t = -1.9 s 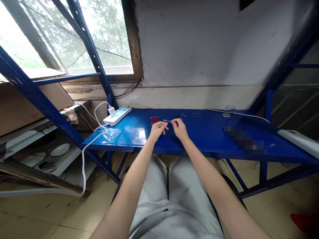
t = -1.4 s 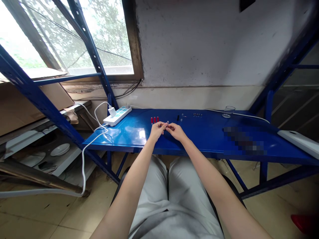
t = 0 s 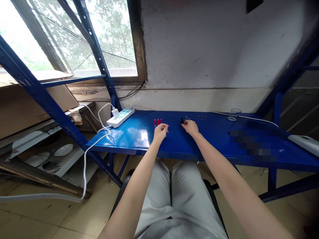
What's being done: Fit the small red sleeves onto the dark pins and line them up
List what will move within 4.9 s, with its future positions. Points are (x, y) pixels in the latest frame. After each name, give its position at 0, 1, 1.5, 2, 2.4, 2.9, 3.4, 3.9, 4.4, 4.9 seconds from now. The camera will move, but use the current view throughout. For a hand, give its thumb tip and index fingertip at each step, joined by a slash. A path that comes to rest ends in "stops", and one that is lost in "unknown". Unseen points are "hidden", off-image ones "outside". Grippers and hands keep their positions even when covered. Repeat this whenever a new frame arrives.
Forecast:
small red sleeve: (161, 121) (161, 121) (161, 121) (161, 121) (161, 122) (163, 119) (169, 124) (170, 125) (167, 124) (169, 126)
translucent gray pin: hidden hidden (161, 125) (161, 125) (164, 123) (167, 121) (172, 124) (174, 125) (174, 122) (171, 124)
left hand: (168, 126)/(169, 127) (158, 123)/(160, 125) (157, 123)/(157, 125) (154, 122)/(155, 124) (154, 122)/(155, 125) (157, 121)/(158, 122) (168, 123)/(167, 123) (170, 125)/(170, 124) (165, 122)/(166, 123) (166, 123)/(166, 124)
right hand: (182, 125)/(184, 126) (185, 126)/(186, 127) (185, 127)/(187, 125) (169, 127)/(169, 123) (160, 126)/(160, 122) (165, 122)/(163, 119) (174, 124)/(168, 118) (174, 122)/(175, 129) (180, 120)/(178, 127) (169, 125)/(168, 126)

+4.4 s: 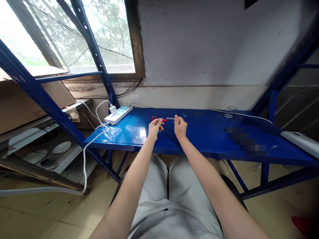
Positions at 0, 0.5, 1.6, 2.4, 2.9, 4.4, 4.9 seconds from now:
small red sleeve: (164, 121) (166, 123) (180, 123) stops
translucent gray pin: (170, 119) (167, 120) hidden hidden (184, 123) stops
left hand: (162, 119)/(163, 120) (163, 119)/(163, 121) (165, 121)/(165, 125) (166, 122)/(166, 126) (164, 121)/(165, 125) (148, 120)/(150, 123) (149, 118)/(152, 120)
right hand: (177, 117)/(175, 124) (166, 122)/(165, 123) (179, 126)/(180, 127) (180, 124)/(181, 125) (183, 124)/(184, 126) (154, 123)/(156, 122) (158, 120)/(158, 120)

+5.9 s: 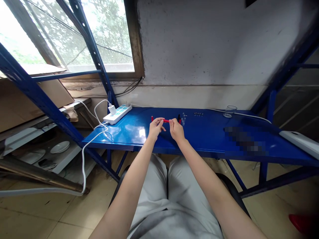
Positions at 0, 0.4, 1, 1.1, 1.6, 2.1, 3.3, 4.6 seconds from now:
small red sleeve: (165, 121) (167, 121) (166, 122) (166, 122) (166, 122) (163, 121) (179, 123) (180, 124)
translucent gray pin: (169, 121) (171, 121) (167, 119) (168, 121) (168, 123) (171, 118) (184, 126) (185, 125)
left hand: (164, 120)/(164, 120) (164, 120)/(164, 120) (165, 120)/(164, 121) (164, 120)/(164, 120) (166, 122)/(166, 119) (166, 122)/(164, 122) (181, 124)/(179, 125) (156, 116)/(155, 113)
right hand: (170, 121)/(169, 124) (172, 120)/(171, 125) (172, 120)/(171, 122) (170, 122)/(169, 124) (167, 125)/(166, 126) (171, 122)/(170, 122) (184, 126)/(185, 128) (190, 121)/(189, 123)

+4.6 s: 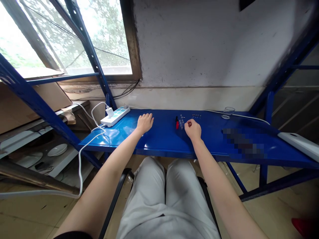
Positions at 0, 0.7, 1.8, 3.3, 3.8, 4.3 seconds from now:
small red sleeve: hidden (156, 121) (157, 121) (177, 129) (177, 129) (165, 122)
translucent gray pin: hidden (159, 121) (159, 122) (182, 131) (182, 131) (188, 117)
left hand: (153, 119)/(152, 116) (153, 120)/(157, 120) (157, 120)/(157, 121) (181, 131)/(177, 132) (177, 131)/(179, 126) (165, 122)/(165, 121)
right hand: (187, 124)/(187, 125) (172, 126)/(173, 128) (159, 123)/(160, 124) (182, 130)/(183, 131) (182, 131)/(183, 132) (184, 120)/(184, 120)

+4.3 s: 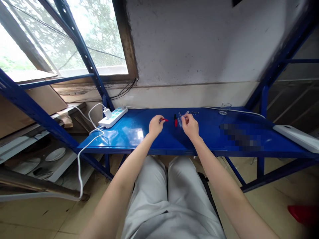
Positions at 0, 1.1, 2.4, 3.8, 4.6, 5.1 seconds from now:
small red sleeve: (164, 120) (153, 121) (158, 120) (150, 118) (147, 120) (148, 120)
translucent gray pin: (186, 114) (158, 123) (161, 124) (151, 121) hidden hidden
left hand: (164, 120)/(164, 119) (150, 121)/(151, 121) (158, 125)/(159, 116) (153, 120)/(151, 121) (149, 124)/(148, 125) (149, 122)/(147, 123)
right hand: (183, 118)/(183, 118) (161, 126)/(161, 126) (160, 124)/(161, 126) (161, 123)/(160, 124) (161, 122)/(160, 124) (188, 109)/(186, 108)

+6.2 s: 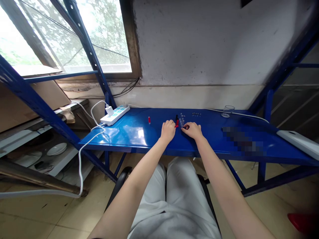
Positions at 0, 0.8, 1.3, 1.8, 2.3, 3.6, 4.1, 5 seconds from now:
small red sleeve: (176, 126) (173, 124) (173, 124) (177, 124) (177, 126) (153, 120) stops
translucent gray pin: (182, 127) (181, 126) (180, 125) (180, 126) (179, 127) (153, 123) stops
left hand: (175, 126)/(176, 126) (170, 125)/(170, 125) (170, 125)/(170, 125) (175, 126)/(179, 120) (177, 126)/(178, 125) (153, 117)/(154, 118) stops

